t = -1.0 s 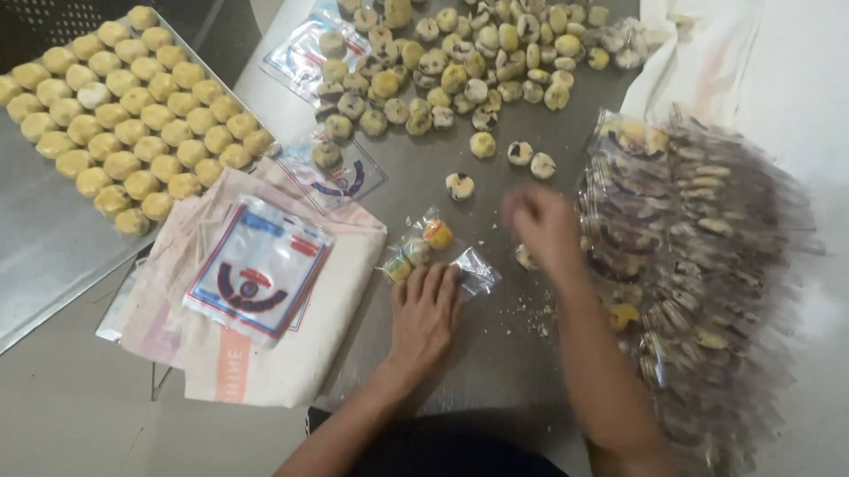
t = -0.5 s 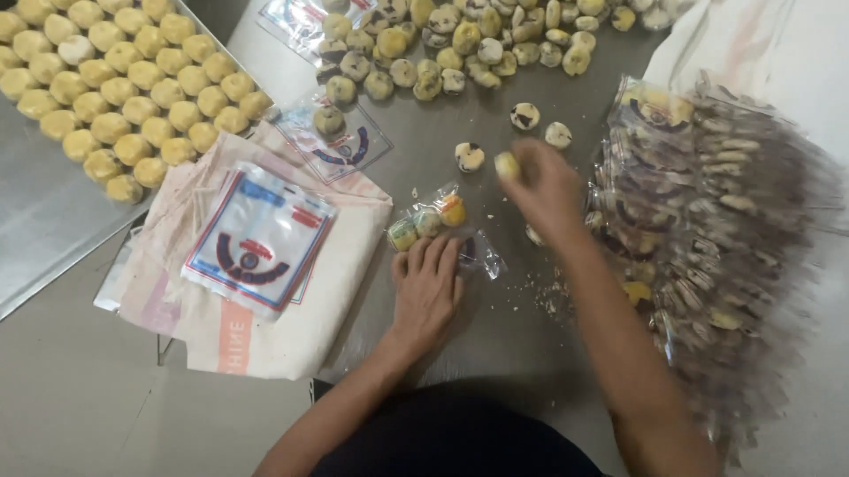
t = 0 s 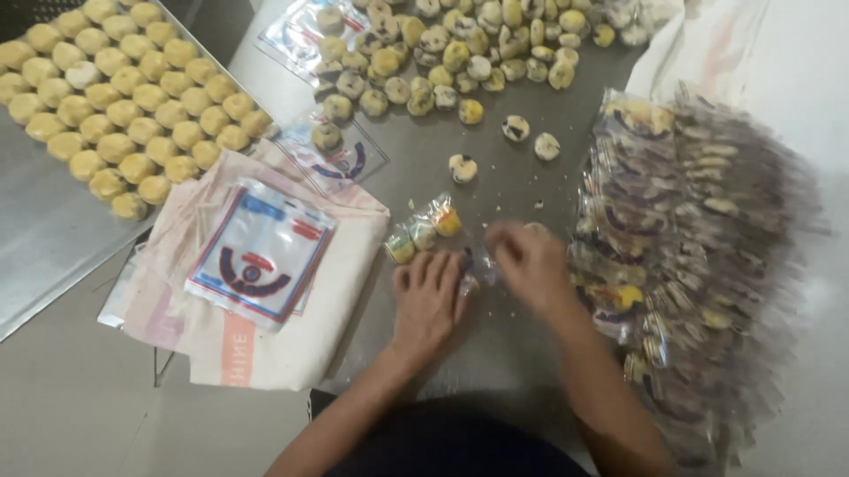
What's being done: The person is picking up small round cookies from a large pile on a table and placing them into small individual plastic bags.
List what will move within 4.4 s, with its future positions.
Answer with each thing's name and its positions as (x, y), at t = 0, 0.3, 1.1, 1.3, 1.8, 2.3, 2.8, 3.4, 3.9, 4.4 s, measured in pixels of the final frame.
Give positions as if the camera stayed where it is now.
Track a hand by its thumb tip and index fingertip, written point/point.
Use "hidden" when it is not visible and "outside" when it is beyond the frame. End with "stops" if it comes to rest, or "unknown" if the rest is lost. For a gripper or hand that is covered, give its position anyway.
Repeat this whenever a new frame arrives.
clear printed plastic bag of cookies: (435, 245) (435, 243) (442, 258) (440, 254) (434, 249) (451, 249) (452, 246) (458, 254) (446, 286) (649, 83)
small round yellow cookie: (470, 111) (467, 114) (491, 303) (486, 287) (484, 279) (482, 272) (479, 266) (487, 274) hidden hidden
left hand: (468, 288)/(462, 256) (471, 290)/(472, 259) (467, 294)/(473, 271) (464, 295)/(472, 278) (464, 282)/(469, 267) (475, 265)/(475, 247) (446, 274)/(439, 251) (446, 293)/(452, 282) (430, 294)/(437, 281) (320, 275)/(303, 250)
right hand: (494, 248)/(487, 232) (494, 125)/(469, 100) (483, 309)/(504, 279) (483, 292)/(493, 261) (478, 273)/(477, 267) (485, 290)/(487, 294) (487, 293)/(483, 293) (489, 297)/(481, 282) (464, 301)/(456, 296) (685, 101)/(673, 103)

